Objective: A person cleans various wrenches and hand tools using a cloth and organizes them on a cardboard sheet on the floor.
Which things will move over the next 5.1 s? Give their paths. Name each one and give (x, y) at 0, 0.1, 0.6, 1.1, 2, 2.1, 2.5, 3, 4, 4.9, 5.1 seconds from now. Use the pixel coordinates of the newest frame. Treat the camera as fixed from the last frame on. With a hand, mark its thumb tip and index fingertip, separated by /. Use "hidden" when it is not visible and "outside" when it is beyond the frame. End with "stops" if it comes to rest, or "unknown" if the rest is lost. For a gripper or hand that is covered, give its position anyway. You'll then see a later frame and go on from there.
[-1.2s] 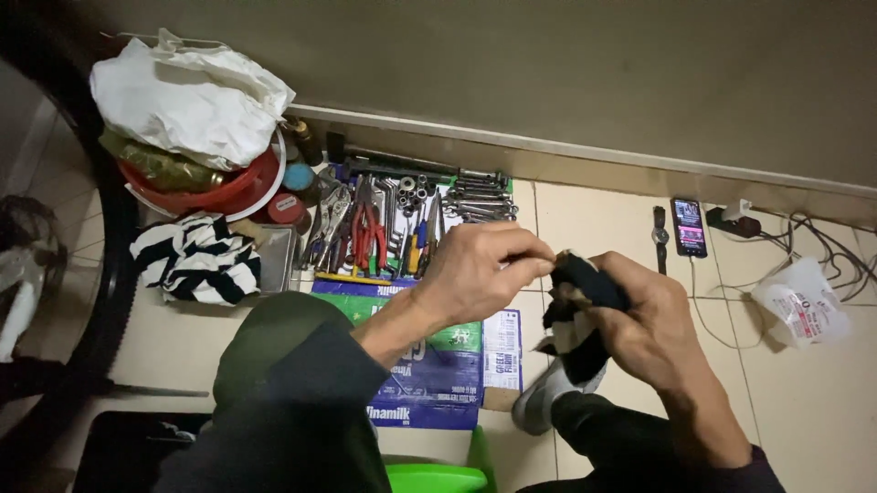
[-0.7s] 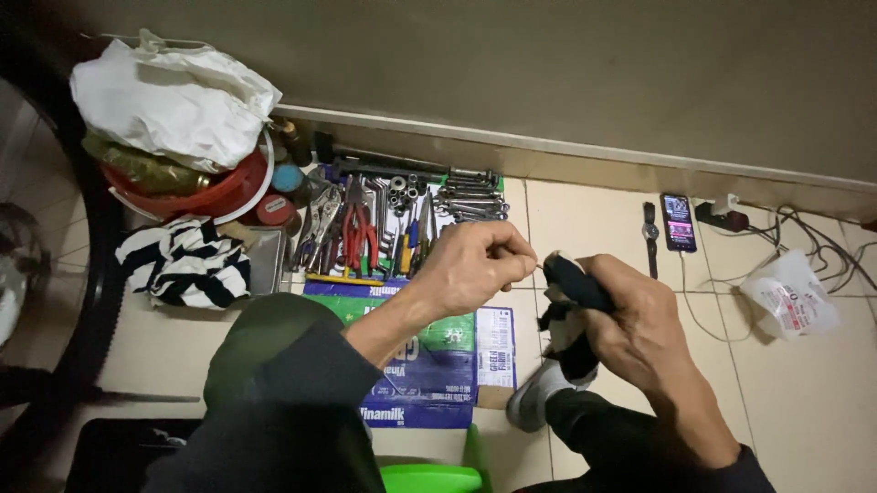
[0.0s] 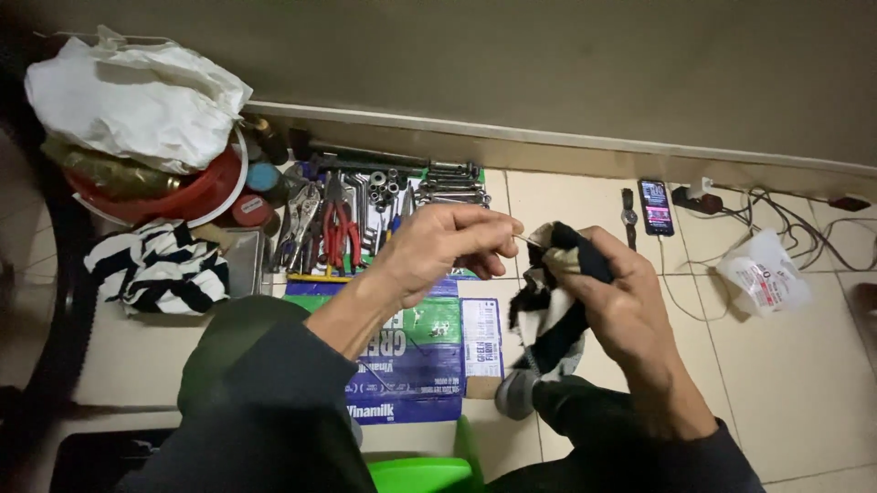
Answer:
black and white striped wiping cloth: (556, 294) (552, 293) (542, 298) (554, 287) (582, 284) (563, 278) (579, 293) (567, 319) (593, 287) (555, 290) (567, 288)
small metal hex key: (526, 240) (519, 231) (504, 215) (515, 224) (533, 238) (534, 241) (519, 215) (544, 266) (540, 236) (531, 264) (540, 252)
left hand: (505, 226)/(520, 228) (507, 218)/(534, 227) (508, 213)/(520, 210) (518, 264)/(533, 266) (522, 250)/(526, 248) (524, 256)/(528, 253) (513, 235)/(521, 228) (525, 272)/(536, 263) (526, 260)/(532, 245) (528, 277)/(534, 264) (525, 269)/(531, 257)
right hand: (555, 280)/(546, 260) (546, 270)/(544, 254) (533, 271)/(534, 252) (544, 280)/(540, 248) (578, 270)/(577, 244) (557, 274)/(553, 239) (573, 281)/(569, 257) (562, 285)/(565, 277) (598, 272)/(600, 251) (542, 276)/(545, 255) (551, 267)/(552, 252)

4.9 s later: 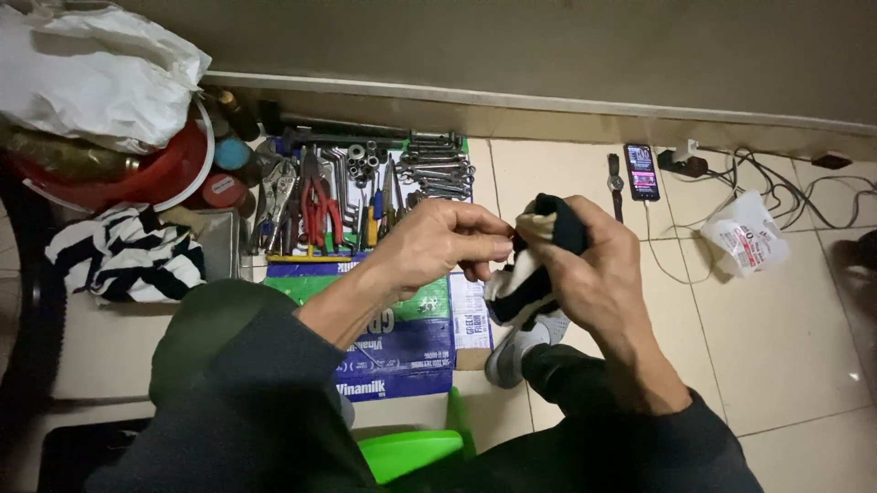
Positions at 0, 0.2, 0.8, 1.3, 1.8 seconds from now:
right hand: (523, 246)/(526, 225) (532, 236)/(532, 221) (524, 239)/(532, 208) (512, 239)/(529, 217) (539, 245)/(549, 206)

